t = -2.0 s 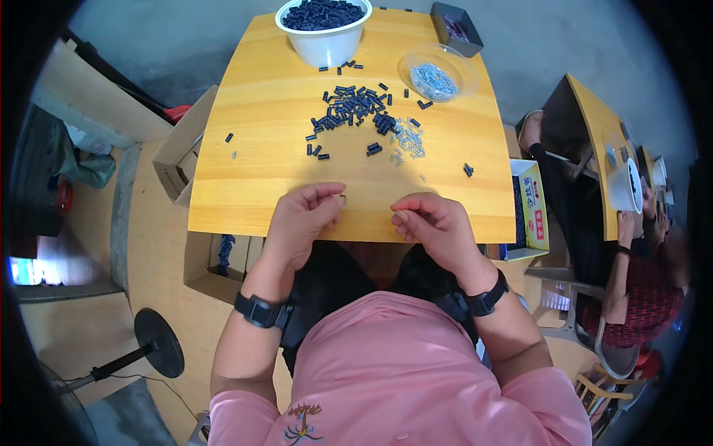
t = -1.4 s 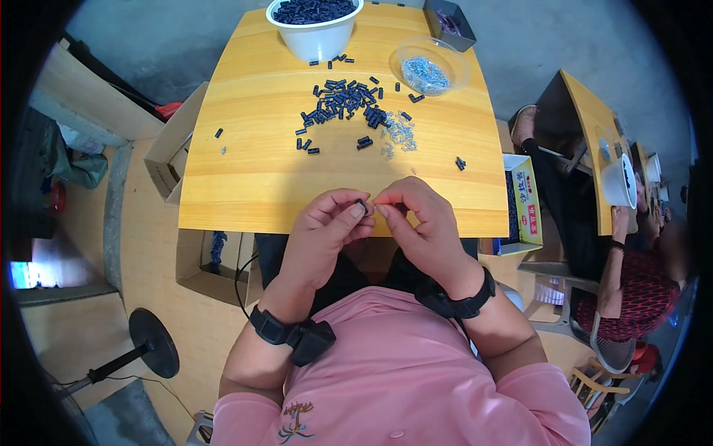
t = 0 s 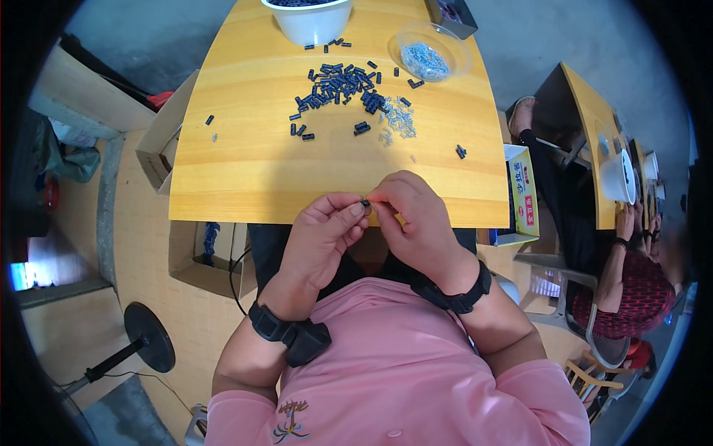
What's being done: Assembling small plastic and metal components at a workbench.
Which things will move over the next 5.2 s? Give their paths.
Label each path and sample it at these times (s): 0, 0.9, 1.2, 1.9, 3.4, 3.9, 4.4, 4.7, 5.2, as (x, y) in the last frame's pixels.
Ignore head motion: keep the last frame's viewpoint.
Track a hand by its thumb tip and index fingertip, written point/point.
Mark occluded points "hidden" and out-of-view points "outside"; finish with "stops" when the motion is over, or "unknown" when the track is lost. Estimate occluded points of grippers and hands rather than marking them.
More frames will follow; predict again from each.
black plastic sleeve: (365, 204) hidden hidden (322, 177) (325, 173) (340, 181) (341, 181) (341, 184) (341, 189)
left hand: (354, 205)/(357, 198) (347, 210)/(356, 206) (349, 214)/(358, 210) (323, 181)/(326, 179) (321, 177)/(324, 173) (336, 186)/(340, 179) (339, 189)/(340, 179) (338, 188)/(339, 180) (334, 188)/(337, 185)
right hand: (380, 205)/(379, 198) (361, 221)/(362, 211) (362, 229)/(362, 218) (381, 161)/(378, 144) (350, 165)/(349, 158) (345, 172)/(349, 167) (341, 172)/(348, 170) (340, 177)/(345, 175) (340, 189)/(343, 182)

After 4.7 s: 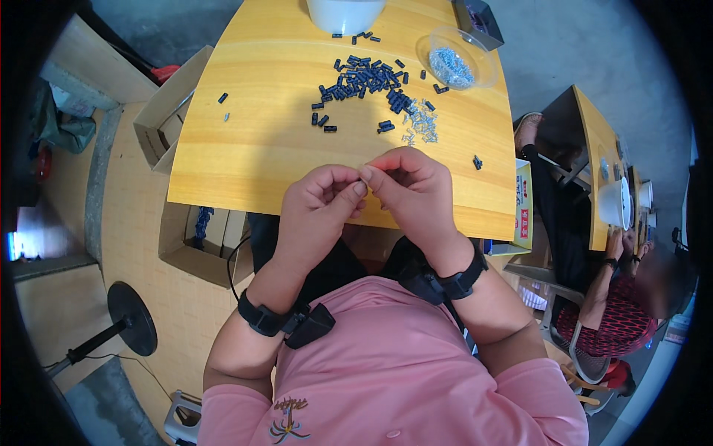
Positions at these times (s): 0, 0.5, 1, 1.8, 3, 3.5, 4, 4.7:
black plastic sleeve: (363, 182) (362, 186) (361, 191) (364, 202) hidden hidden hidden hidden
left hand: (361, 185)/(362, 178) (356, 185)/(357, 182) (356, 192)/(362, 193) (360, 203)/(366, 208) (345, 225)/(358, 232) (346, 227)/(356, 231) (349, 224)/(359, 230) (352, 220)/(362, 221)
right hand: (365, 175)/(370, 173) (363, 187)/(367, 181) (363, 207)/(369, 187) (362, 220)/(370, 202) (354, 238)/(356, 228) (355, 240)/(360, 227) (357, 240)/(362, 231) (359, 235)/(358, 222)

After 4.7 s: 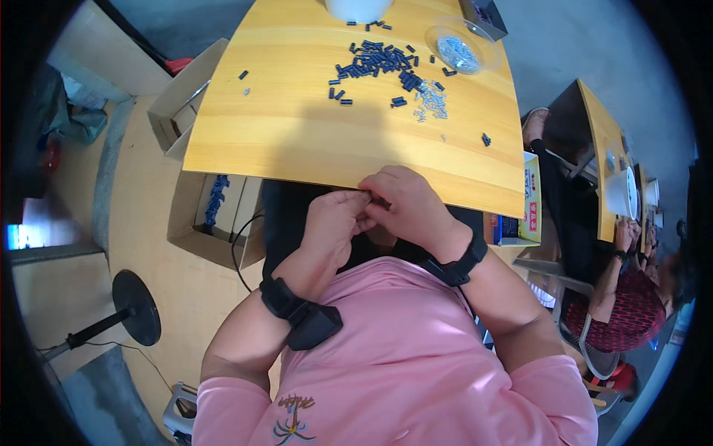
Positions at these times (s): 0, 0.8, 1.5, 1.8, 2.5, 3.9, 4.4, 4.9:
black plastic sleeve: hidden (367, 188) hidden hidden (380, 204) hidden hidden hidden
left hand: (364, 193)/(374, 195) (346, 175)/(366, 186) (355, 194)/(366, 199) (362, 205)/(372, 206) (368, 200)/(378, 201) (284, 200)/(295, 198) (163, 217)/(171, 214) (265, 137)/(267, 126)
right hand: (371, 206)/(370, 193) (371, 200)/(374, 180) (368, 213)/(365, 195) (376, 219)/(375, 201) (381, 211)/(389, 203) (390, 225)/(397, 216) (390, 220)/(395, 214) (391, 218)/(393, 212)

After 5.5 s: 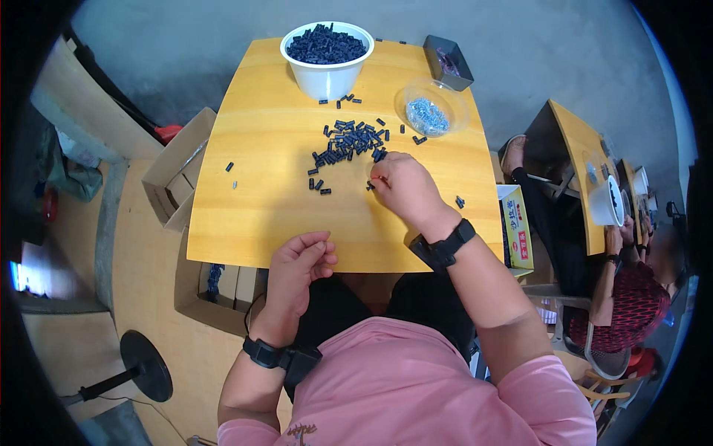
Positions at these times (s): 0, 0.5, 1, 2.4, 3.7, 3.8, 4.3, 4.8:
black plastic sleeve: (368, 182) (366, 182) hidden (380, 258) (363, 250) (370, 252) (390, 263) (378, 260)
tiny metal spring: (417, 211) (417, 211) (417, 211) (417, 211) (417, 210) (416, 213) (396, 262) hidden
left hand: (320, 243)/(325, 235) (324, 240)/(329, 232) (369, 236)/(371, 232) (368, 256)/(373, 247) (359, 255)/(360, 243) (367, 257)/(368, 245) (386, 268)/(390, 256) (387, 276)/(390, 272)
right hand: (380, 179)/(380, 180) (375, 184)/(375, 182) (380, 247)/(381, 238) (384, 270)/(383, 250) (422, 210)/(423, 209) (424, 212)/(425, 211) (405, 263)/(404, 256) (408, 284)/(395, 274)

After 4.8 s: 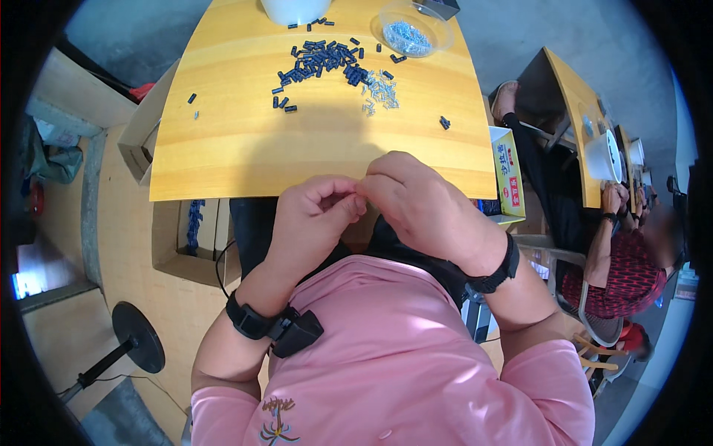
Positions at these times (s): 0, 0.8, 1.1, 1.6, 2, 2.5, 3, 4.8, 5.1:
black plastic sleeve: (348, 177) (326, 174) (327, 176) (330, 176) (338, 167) (323, 145) (299, 132) (298, 139) (298, 138)
black plastic sleeve: (400, 183) (400, 183) (396, 170) (391, 174) (377, 157) (360, 139) (345, 121) (335, 118) (335, 118)
thin dark plastic insert: (396, 175) (396, 175) (393, 165) (385, 172) (372, 159) (335, 89) stops
left hand: (360, 197)/(364, 193) (323, 181)/(327, 173) (320, 181)/(324, 173) (323, 180)/(327, 173) (334, 171)/(338, 163) (319, 151)/(321, 142) (296, 137)/(298, 131) (296, 144)/(299, 138) (295, 144)/(299, 138)
right hand: (384, 205)/(368, 191) (408, 163)/(402, 140) (412, 188)/(402, 179) (396, 182)/(399, 176) (383, 163)/(383, 157) (376, 145)/(376, 141) (349, 123)/(343, 117) (364, 90)/(368, 91) (358, 94)/(361, 95)

